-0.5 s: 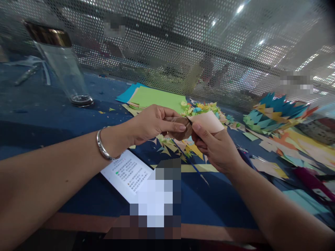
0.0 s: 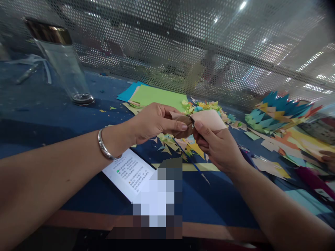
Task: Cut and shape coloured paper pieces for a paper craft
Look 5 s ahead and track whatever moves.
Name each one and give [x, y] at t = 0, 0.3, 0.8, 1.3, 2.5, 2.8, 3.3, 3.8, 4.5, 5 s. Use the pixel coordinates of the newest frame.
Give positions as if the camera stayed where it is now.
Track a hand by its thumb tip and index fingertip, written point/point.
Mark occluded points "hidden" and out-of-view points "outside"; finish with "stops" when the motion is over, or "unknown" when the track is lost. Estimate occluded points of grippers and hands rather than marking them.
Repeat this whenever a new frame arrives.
small dark thread snips: [192, 121] [198, 120] [200, 120] [203, 120] [206, 120] [207, 120] [204, 121] [204, 121] [200, 118] [197, 119]
pale pink paper strip: [209, 121] [199, 110] stops
left hand: [192, 129]/[187, 128] [190, 127]/[186, 131] [189, 127]/[190, 111] [191, 132]/[187, 124] [193, 124]/[186, 127] [195, 127]/[184, 128] [193, 127]/[185, 129] [197, 126]/[188, 130] [191, 122]/[183, 124] [191, 121]/[188, 123]
right hand: [196, 121]/[196, 136] [202, 116]/[199, 133] [192, 125]/[195, 133] [192, 127]/[196, 130] [194, 126]/[197, 128] [195, 126]/[197, 129] [193, 127]/[196, 130] [193, 127]/[195, 130] [204, 119]/[198, 132] [202, 121]/[197, 136]

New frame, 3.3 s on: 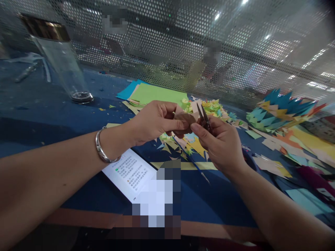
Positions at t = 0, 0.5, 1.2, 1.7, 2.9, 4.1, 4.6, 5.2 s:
small dark thread snips: [204, 119] [203, 120] [200, 116] [197, 117] stops
right hand: [193, 125]/[195, 129] [193, 125]/[194, 129] [204, 117]/[198, 131] [202, 119]/[197, 134] [201, 119]/[198, 136] [200, 120]/[198, 136] stops

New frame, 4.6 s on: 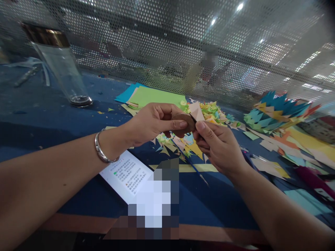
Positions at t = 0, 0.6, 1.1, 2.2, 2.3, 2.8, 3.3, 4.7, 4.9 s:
small dark thread snips: [194, 121] [193, 122] [192, 122] [203, 123] [203, 123] [197, 118] [194, 125] stops
large brown cardboard disc: [184, 124] [183, 125] [180, 125] [183, 128] [183, 128] [179, 117] [183, 124] [181, 126] [181, 127]
left hand: [191, 124]/[187, 126] [190, 126]/[185, 128] [189, 127]/[182, 131] [191, 129]/[185, 129] [191, 126]/[184, 127] [186, 118]/[183, 118] [190, 125]/[188, 126] [189, 129]/[183, 132] [190, 130]/[181, 134]
right hand: [198, 123]/[197, 140] [196, 124]/[197, 141] [196, 123]/[197, 141] [190, 128]/[195, 134] [190, 128]/[195, 134] [201, 120]/[194, 133] [196, 123]/[194, 139] [195, 126]/[197, 142] [195, 126]/[197, 143]

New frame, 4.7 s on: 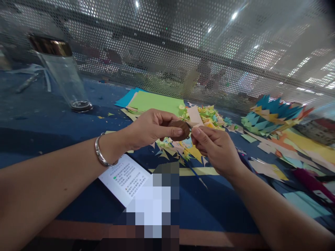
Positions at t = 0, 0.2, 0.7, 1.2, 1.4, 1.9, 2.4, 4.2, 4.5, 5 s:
small dark thread snips: [191, 128] [191, 128] [193, 129] [201, 128] hidden hidden hidden [189, 151] stops
large brown cardboard disc: [180, 130] [180, 131] [179, 131] [182, 132] [179, 132] [179, 136] [178, 136] hidden [167, 120] [168, 119]
left hand: [187, 133]/[181, 136] [188, 134]/[180, 138] [188, 134]/[182, 135] [191, 131]/[185, 135] [189, 131]/[186, 136] [188, 136]/[183, 143] [188, 139]/[184, 144] unknown
right hand: [193, 130]/[196, 146] [193, 130]/[196, 146] [195, 128]/[194, 139] [189, 133]/[193, 138] [193, 130]/[192, 138] [188, 135]/[191, 145] [187, 136]/[191, 146] [175, 172]/[167, 172] [178, 205]/[163, 210] [181, 215]/[168, 223]

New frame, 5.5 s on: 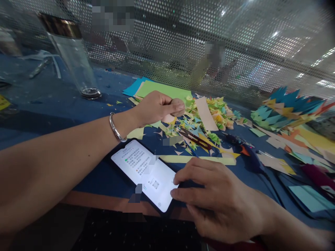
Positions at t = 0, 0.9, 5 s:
large brown cardboard disc: [177, 107] [174, 106] [183, 111]
smartphone: [144, 175] [144, 173] [240, 89]
left hand: [184, 105]/[170, 118] [182, 102]/[164, 115] [191, 109]/[181, 122]
right hand: [191, 203]/[172, 201] [156, 234]/[148, 175] [194, 111]/[193, 114]

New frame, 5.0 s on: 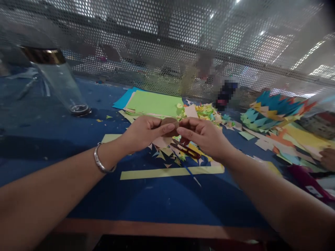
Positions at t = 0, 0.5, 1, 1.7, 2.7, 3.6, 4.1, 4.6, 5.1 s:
small dark thread snips: [187, 151] [187, 151] [184, 150] [180, 147] [185, 139] [198, 122] [213, 110] [218, 107] [192, 129]
large brown cardboard disc: [170, 127] [179, 137] [173, 162] stops
pale pink paper circle: hidden [157, 152] [167, 138] [159, 137] [149, 152] stops
small brown cardboard disc: hidden hidden hidden hidden hidden [188, 131] [202, 120] [206, 116] [183, 138]
yellow paper scrap: hidden hidden hidden hidden [193, 154] [193, 154] [199, 155] [196, 139] [182, 127]
left hand: [175, 128]/[167, 138] [167, 150]/[168, 151] [171, 139]/[173, 132] [165, 136]/[165, 135] [152, 131]/[149, 127] [176, 129]/[175, 126] [192, 152]/[199, 148] [191, 136]/[193, 132] [182, 135]/[180, 133]
right hand: [176, 130]/[178, 132] [182, 136]/[186, 146] [177, 147]/[178, 143] [179, 147]/[181, 148] [193, 144]/[194, 146] [189, 131]/[195, 133] [204, 120]/[208, 123] [208, 117]/[213, 121] [185, 139]/[189, 141]

